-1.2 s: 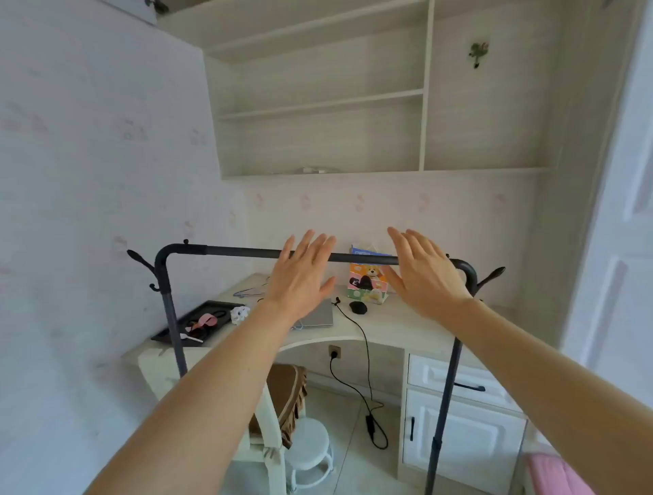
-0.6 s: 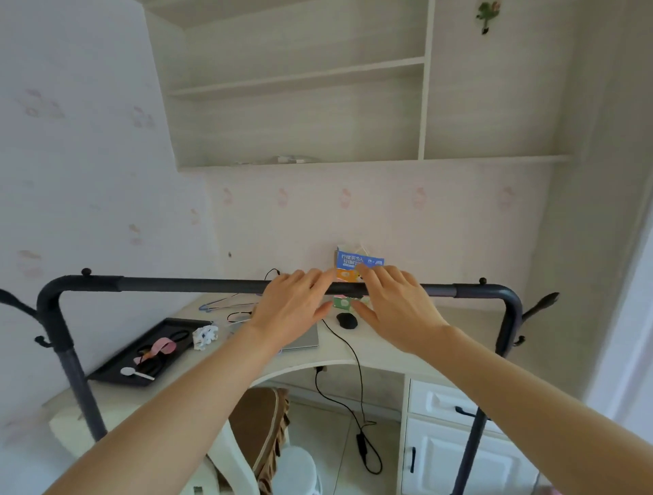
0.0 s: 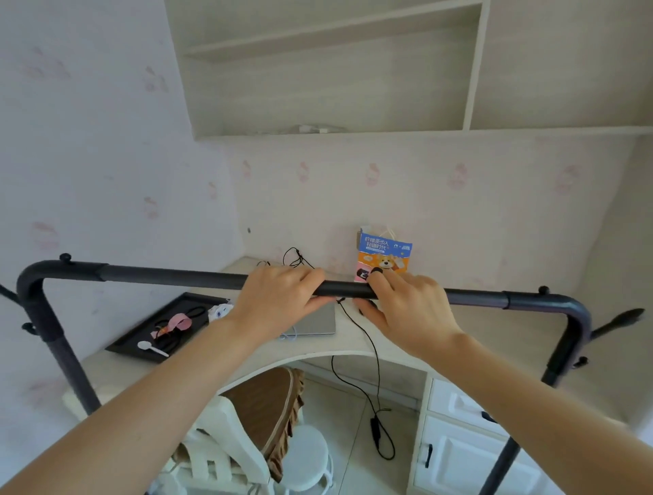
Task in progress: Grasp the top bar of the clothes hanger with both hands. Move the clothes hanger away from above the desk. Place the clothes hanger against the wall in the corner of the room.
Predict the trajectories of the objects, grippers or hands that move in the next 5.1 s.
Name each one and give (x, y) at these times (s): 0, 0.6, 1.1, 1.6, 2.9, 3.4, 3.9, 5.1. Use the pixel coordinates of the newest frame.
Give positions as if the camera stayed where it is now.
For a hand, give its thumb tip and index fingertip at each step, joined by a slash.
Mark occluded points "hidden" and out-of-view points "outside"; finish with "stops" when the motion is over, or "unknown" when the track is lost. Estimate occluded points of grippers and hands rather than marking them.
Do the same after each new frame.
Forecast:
black metal clothes rack: (321, 288) (324, 290) (272, 322) (25, 417) hidden hidden hidden hidden
left hand: (333, 292)/(305, 282) (335, 294)/(298, 283) (279, 322)/(215, 331) outside unknown
right hand: (359, 290)/(383, 294) (375, 290)/(402, 291) (341, 317)/(367, 306) (115, 406)/(174, 370) unknown

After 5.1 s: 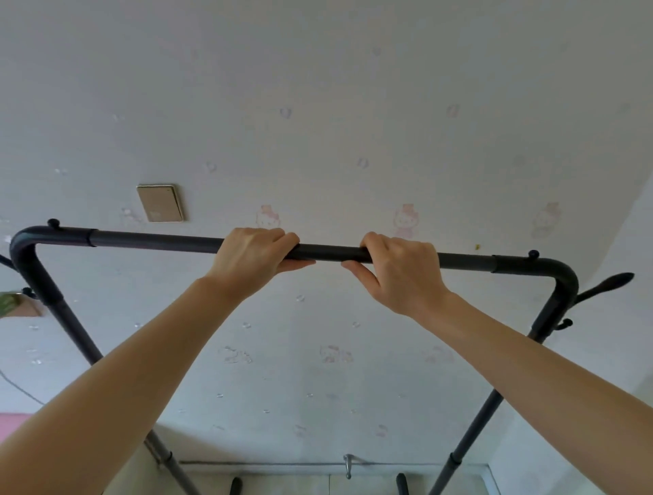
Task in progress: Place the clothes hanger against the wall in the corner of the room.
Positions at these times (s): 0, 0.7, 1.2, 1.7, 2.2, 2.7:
black metal clothes rack: (311, 252) (307, 238) (309, 233) (303, 230) (295, 237) (283, 232)
left hand: (309, 252)/(277, 249) (314, 235)/(287, 235) (315, 230)/(291, 229) (303, 229)/(289, 224) (284, 241)/(275, 231) (283, 238)/(271, 231)
right hand: (347, 256)/(375, 255) (349, 241)/(373, 240) (347, 237)/(370, 237) (358, 238)/(358, 231) (413, 254)/(422, 227) (479, 250)/(464, 239)

